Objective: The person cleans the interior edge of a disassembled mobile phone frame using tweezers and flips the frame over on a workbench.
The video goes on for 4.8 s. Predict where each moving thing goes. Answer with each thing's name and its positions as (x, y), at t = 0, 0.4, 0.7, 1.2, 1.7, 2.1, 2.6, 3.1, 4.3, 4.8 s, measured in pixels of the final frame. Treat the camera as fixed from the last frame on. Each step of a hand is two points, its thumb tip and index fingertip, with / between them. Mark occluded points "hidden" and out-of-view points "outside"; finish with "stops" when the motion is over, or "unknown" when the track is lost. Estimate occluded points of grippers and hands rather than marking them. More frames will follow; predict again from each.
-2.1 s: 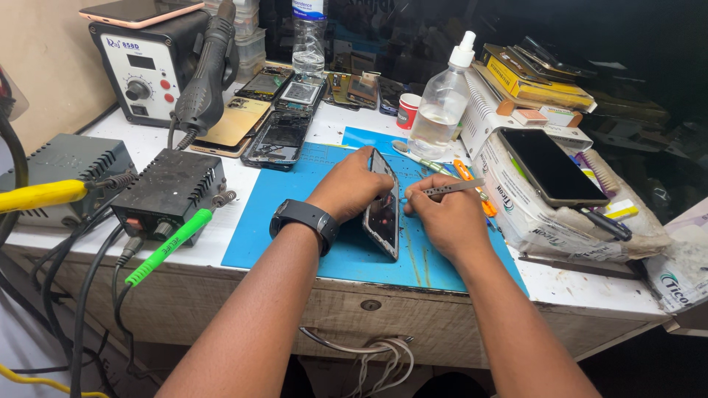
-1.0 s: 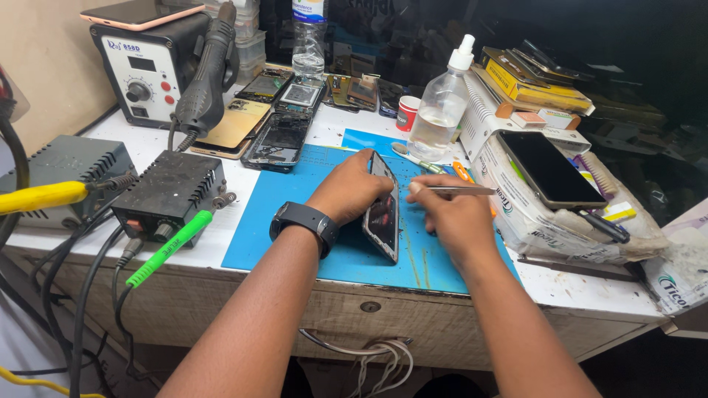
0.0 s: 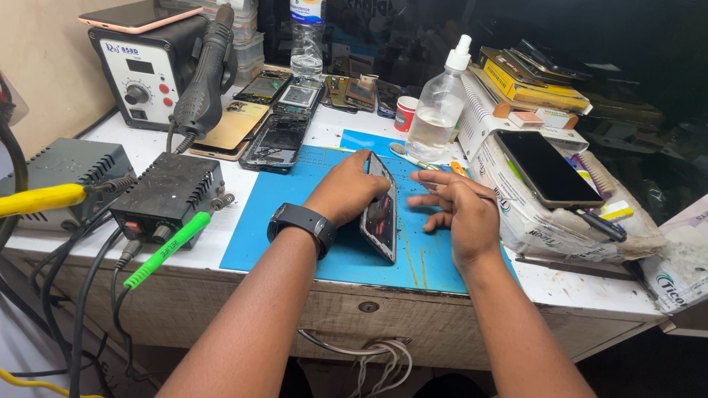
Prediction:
metal tweezers: (459, 188) (472, 189) (465, 198) (464, 225) (456, 226) (457, 226) (445, 222) (439, 210) (439, 209) (439, 202)
left hand: (384, 183)/(380, 165) (385, 182)/(380, 163) (389, 178)/(370, 143) (386, 178)/(362, 142) stops
right hand: (450, 189)/(420, 177) (480, 155)/(429, 178) (428, 196)/(428, 185) (429, 228)/(432, 227) (422, 231)/(425, 231) (422, 229)/(426, 230) (412, 224)/(414, 218) (412, 214)/(411, 205) (410, 210)/(411, 203) (412, 203)/(411, 198)

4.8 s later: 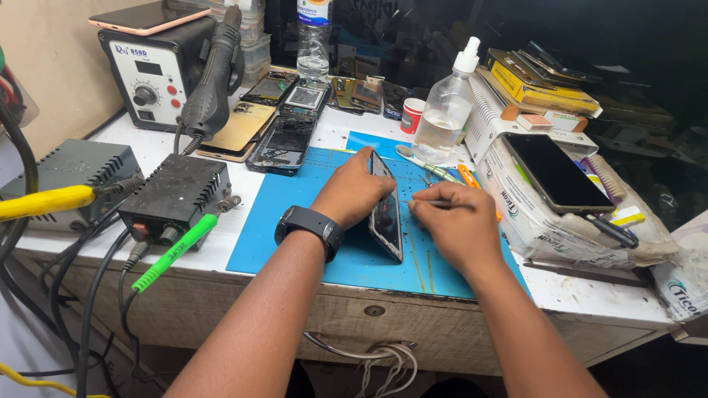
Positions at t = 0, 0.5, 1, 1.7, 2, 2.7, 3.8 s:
metal tweezers: (441, 203) (446, 224) (442, 203) (442, 201) (447, 212) (449, 200) (448, 193)
right hand: (414, 204)/(413, 200) (418, 228)/(417, 221) (412, 205)/(412, 199) (414, 205)/(413, 200) (419, 215)/(416, 211) (419, 204)/(418, 206) (417, 194)/(417, 196)

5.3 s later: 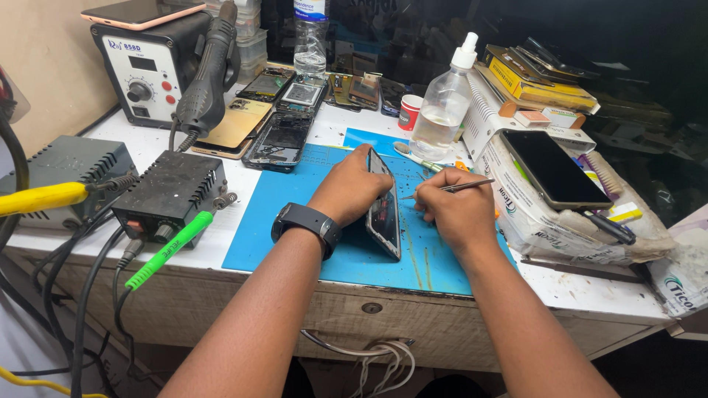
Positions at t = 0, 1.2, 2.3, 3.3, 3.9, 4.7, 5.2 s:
metal tweezers: (449, 189) (450, 191) (450, 192) (455, 191) (436, 180) stops
right hand: (421, 190)/(421, 195) (416, 195)/(418, 200) (417, 195)/(417, 198) (420, 198)/(422, 203) (412, 188)/(409, 184) stops

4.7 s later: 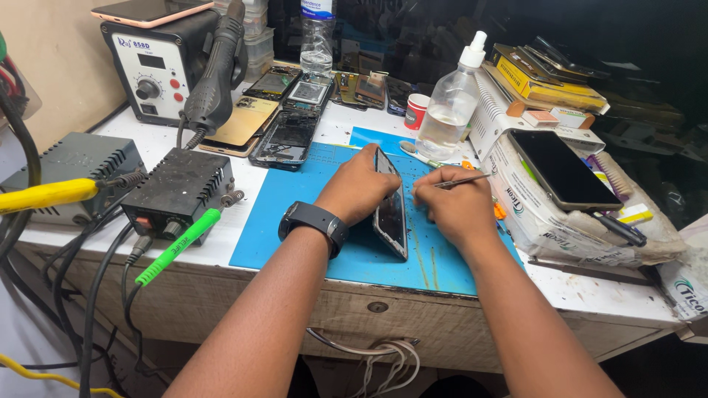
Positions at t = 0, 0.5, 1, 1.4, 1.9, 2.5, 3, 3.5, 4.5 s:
disassembled phone frame: (391, 207) (391, 207) (391, 207) (391, 208) (390, 224) stops
metal tweezers: (448, 184) (444, 180) (442, 182) (458, 181) (460, 192) stops
left hand: (393, 182)/(371, 145) (390, 183)/(373, 148) (393, 183)/(375, 149) (396, 182)/(379, 150) (392, 184)/(377, 171) (392, 186)/(386, 172) stops
right hand: (419, 189)/(417, 190) (417, 191)/(417, 185) (419, 186)/(416, 184) (430, 179)/(423, 172) (427, 196)/(433, 198) (425, 200)/(431, 200) (423, 200)/(428, 200) stops

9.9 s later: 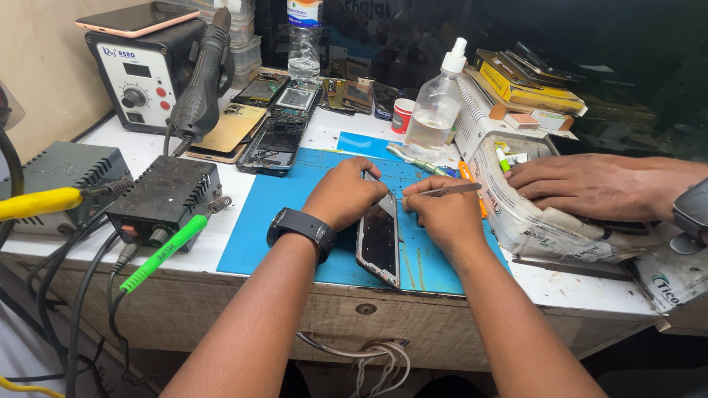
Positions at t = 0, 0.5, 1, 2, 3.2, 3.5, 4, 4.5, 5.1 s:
right hand: (409, 201)/(407, 196) (408, 192)/(404, 191) (417, 191)/(418, 194) (412, 191)/(407, 185) (420, 188)/(414, 188) (418, 189)/(413, 190) (418, 188)/(412, 188) (417, 187)/(412, 189) (411, 189)/(407, 186)

